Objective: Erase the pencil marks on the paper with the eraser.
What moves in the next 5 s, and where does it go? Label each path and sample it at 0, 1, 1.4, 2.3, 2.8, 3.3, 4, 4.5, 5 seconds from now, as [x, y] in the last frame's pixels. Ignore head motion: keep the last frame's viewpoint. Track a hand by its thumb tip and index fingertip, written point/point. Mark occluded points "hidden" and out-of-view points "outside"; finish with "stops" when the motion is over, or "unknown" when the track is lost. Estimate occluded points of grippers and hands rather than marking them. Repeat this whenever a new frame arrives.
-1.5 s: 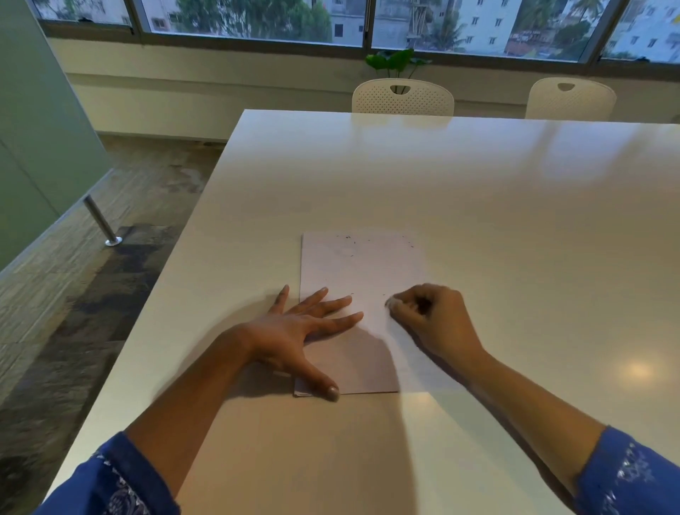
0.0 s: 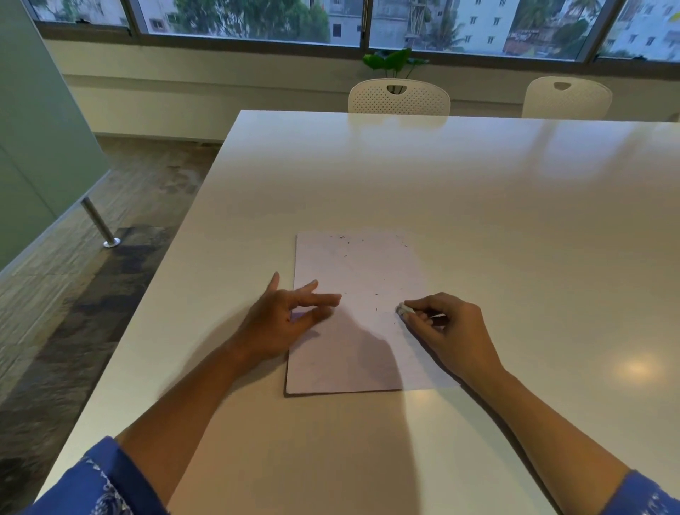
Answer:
small white eraser: [404, 310] [406, 316] [405, 313] [401, 320] [409, 308] [418, 298] [393, 342] [399, 338] [395, 350]
left hand: [334, 309]/[342, 289] [371, 398]/[383, 304] [372, 387]/[386, 306] [369, 389]/[387, 306] [370, 390]/[387, 306] [369, 389]/[387, 305] [369, 390]/[391, 310] stops
right hand: [405, 313]/[403, 307] [409, 313]/[402, 307] [403, 312]/[403, 314] [403, 315]/[414, 334] [411, 305]/[420, 322] [419, 294]/[434, 316] [395, 340]/[414, 362] [403, 334]/[425, 358] [401, 344]/[417, 367]

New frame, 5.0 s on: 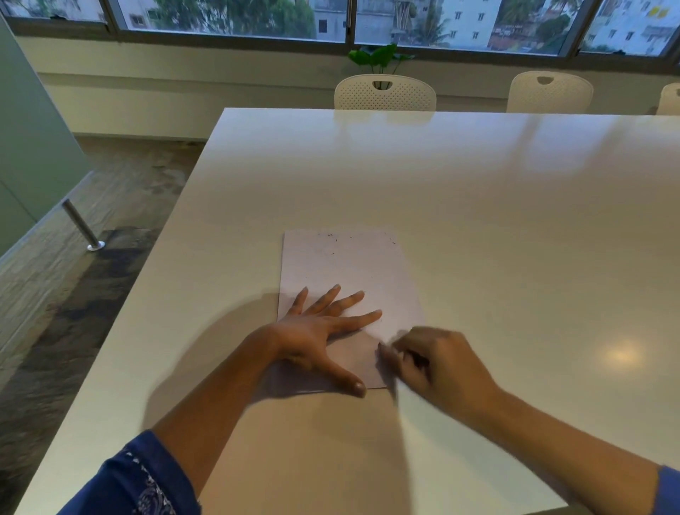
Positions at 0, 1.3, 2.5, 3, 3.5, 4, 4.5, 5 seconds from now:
small white eraser: [384, 347] [411, 318] [361, 375] [376, 366] [397, 351] [401, 359] [401, 363] [411, 354]
left hand: [359, 389]/[379, 308] [359, 388]/[379, 307] [357, 388]/[379, 308] [358, 390]/[379, 307] [357, 390]/[378, 307] [357, 388]/[377, 307] [396, 282]/[382, 286] [406, 292]/[406, 273]
right hand: [389, 341]/[406, 364] [413, 316]/[441, 342] [365, 368]/[383, 389] [383, 363]/[394, 381] [400, 350]/[414, 370] [405, 360]/[410, 373] [400, 368]/[407, 375] [408, 364]/[413, 359]

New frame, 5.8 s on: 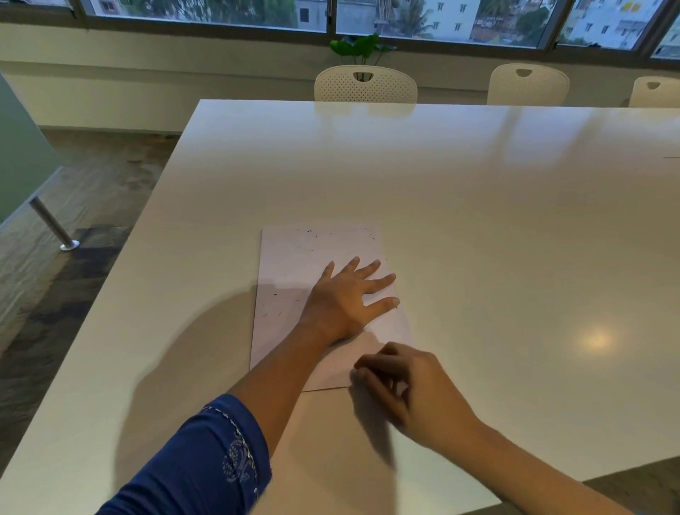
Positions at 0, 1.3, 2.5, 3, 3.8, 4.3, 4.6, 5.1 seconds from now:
small white eraser: [356, 374] [373, 362] [396, 344] [381, 372] [401, 362] [410, 360] [399, 355] [386, 344]
left hand: [394, 295]/[393, 270] [400, 306]/[396, 269] [404, 321]/[395, 268] [405, 321]/[395, 269] [404, 321]/[395, 268] [405, 321]/[396, 269] [404, 321]/[395, 268] [402, 315]/[394, 268]
right hand: [357, 368]/[349, 376] [380, 366]/[378, 376] [396, 348]/[402, 365] [388, 376]/[400, 399] [402, 367]/[403, 386] [413, 365]/[409, 376] [402, 363]/[400, 371] [392, 353]/[386, 350]

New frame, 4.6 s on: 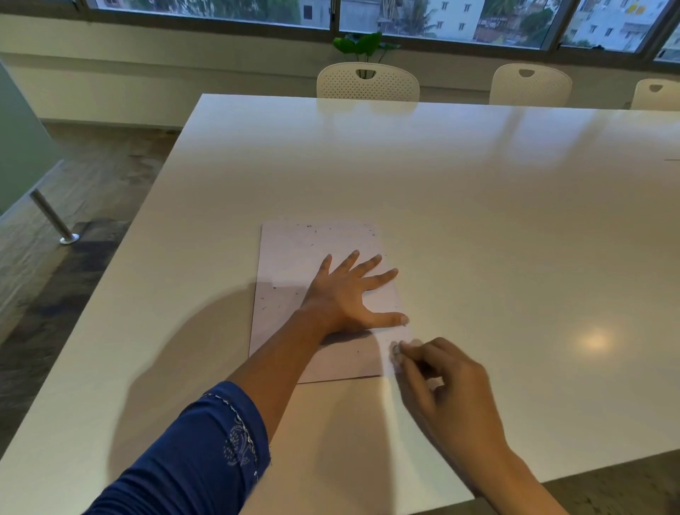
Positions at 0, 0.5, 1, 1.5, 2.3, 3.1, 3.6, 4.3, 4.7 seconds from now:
small white eraser: [396, 348] [383, 337] [386, 339] [313, 331] [268, 332] [274, 331] [262, 360] [297, 326] [293, 338]
left hand: [402, 315]/[394, 264] [400, 310]/[393, 263] [322, 274]/[324, 252] [312, 271]/[320, 250] [322, 285]/[330, 257] [323, 284]/[329, 257] [327, 294]/[329, 258] [329, 300]/[330, 258] [328, 301]/[329, 258]
right hand: [400, 356]/[397, 364] [390, 346]/[384, 343] [394, 350]/[387, 344] [313, 332]/[312, 324] [269, 329]/[268, 327] [280, 328]/[279, 325] [269, 356]/[274, 359] [299, 325]/[303, 330] [295, 336]/[300, 343]

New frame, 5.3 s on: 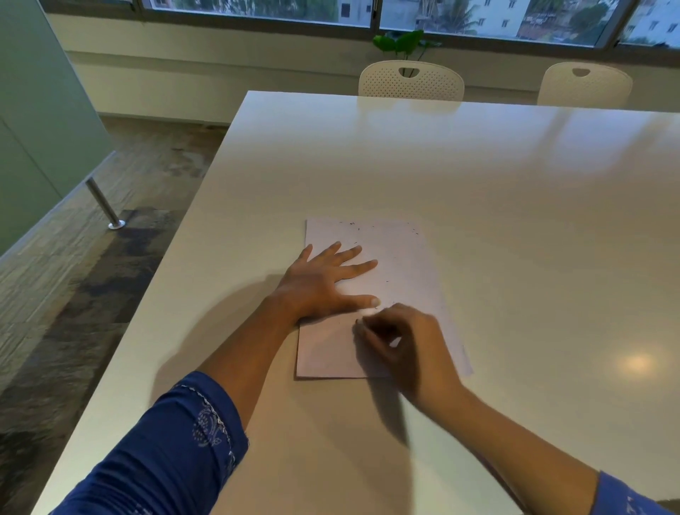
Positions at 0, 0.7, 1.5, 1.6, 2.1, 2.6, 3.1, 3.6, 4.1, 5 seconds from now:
small white eraser: [360, 322] [349, 343] [341, 373] [361, 345] [365, 336] [347, 323] [303, 359] [395, 255] [353, 240] [336, 242]
left hand: [374, 299]/[373, 256] [374, 300]/[374, 257] [374, 300]/[373, 257] [373, 300]/[373, 257] [375, 299]/[373, 257] [373, 298]/[374, 256] [374, 296]/[372, 253] [342, 252]/[320, 221] [343, 255]/[319, 210] [346, 262]/[320, 214]
right hand: [360, 323]/[362, 333] [350, 344]/[352, 349] [342, 378]/[344, 380] [361, 345]/[363, 350] [366, 338]/[370, 340] [351, 331]/[353, 321] [307, 359]/[303, 352] [397, 251]/[400, 248] [355, 236]/[358, 236] [338, 237]/[340, 243]

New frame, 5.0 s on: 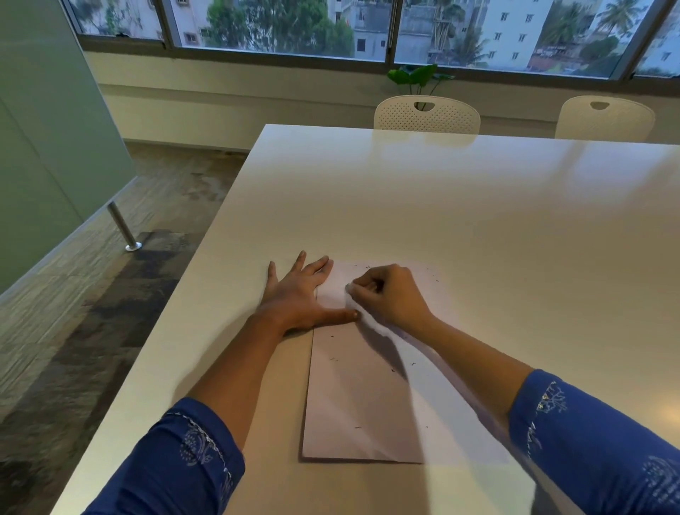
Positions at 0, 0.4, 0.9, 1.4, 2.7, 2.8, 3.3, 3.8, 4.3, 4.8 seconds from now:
small white eraser: [350, 288] [332, 287] [328, 289] [366, 293] [426, 292] [420, 297] [428, 306] [418, 322] [388, 375] [462, 322]
left hand: [360, 312]/[333, 256] [353, 313]/[331, 255] [345, 309]/[331, 254] [359, 312]/[331, 256] stops
right hand: [351, 283]/[353, 289] [336, 285]/[335, 292] [331, 286]/[332, 294] [367, 292]/[368, 299] [426, 290]/[432, 302] [422, 296]/[428, 311] [430, 305]/[436, 320] [421, 321]/[431, 339] [389, 382]/[391, 385] [470, 325]/[467, 324]

